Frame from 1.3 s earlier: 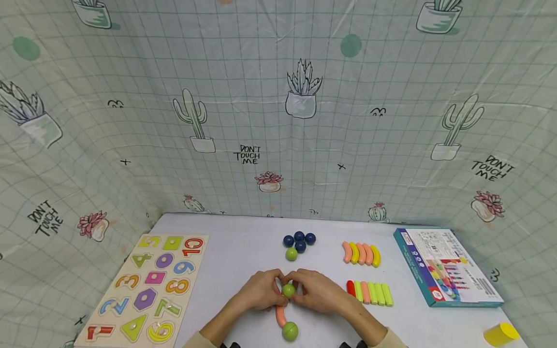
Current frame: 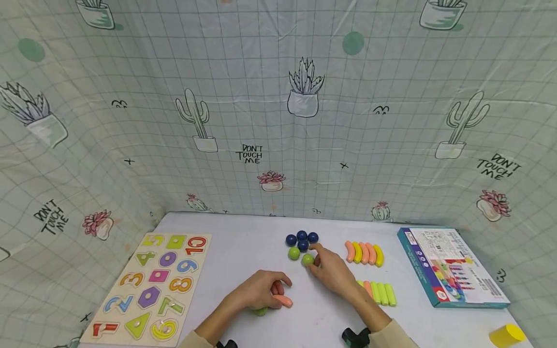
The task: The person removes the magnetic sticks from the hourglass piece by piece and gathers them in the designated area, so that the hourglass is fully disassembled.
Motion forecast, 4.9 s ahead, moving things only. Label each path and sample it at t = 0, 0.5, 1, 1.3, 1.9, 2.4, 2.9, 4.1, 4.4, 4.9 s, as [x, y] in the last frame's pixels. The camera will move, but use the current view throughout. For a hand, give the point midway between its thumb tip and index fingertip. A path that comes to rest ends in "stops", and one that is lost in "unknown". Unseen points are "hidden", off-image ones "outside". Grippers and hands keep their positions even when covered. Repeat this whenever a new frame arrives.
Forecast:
green magnetic ball: [307, 260] [303, 263] [299, 263] stops
green magnetic ball: [259, 310] [262, 309] [266, 310] [269, 309] [278, 308] [285, 299] [280, 298] [282, 257] stops
pink curved magnetic stick: [282, 300] [286, 300] [289, 300] [292, 297] [294, 297] [298, 299] [311, 294] [309, 292] [309, 292] [320, 274]
left hand: [289, 294] [292, 294] [296, 294] [298, 293] [288, 299] [292, 299] [286, 299] [288, 257] stops
right hand: [310, 256] [308, 260] [305, 262] [301, 284] [302, 297] [299, 300] [308, 295] [308, 294] [308, 293] [319, 274]

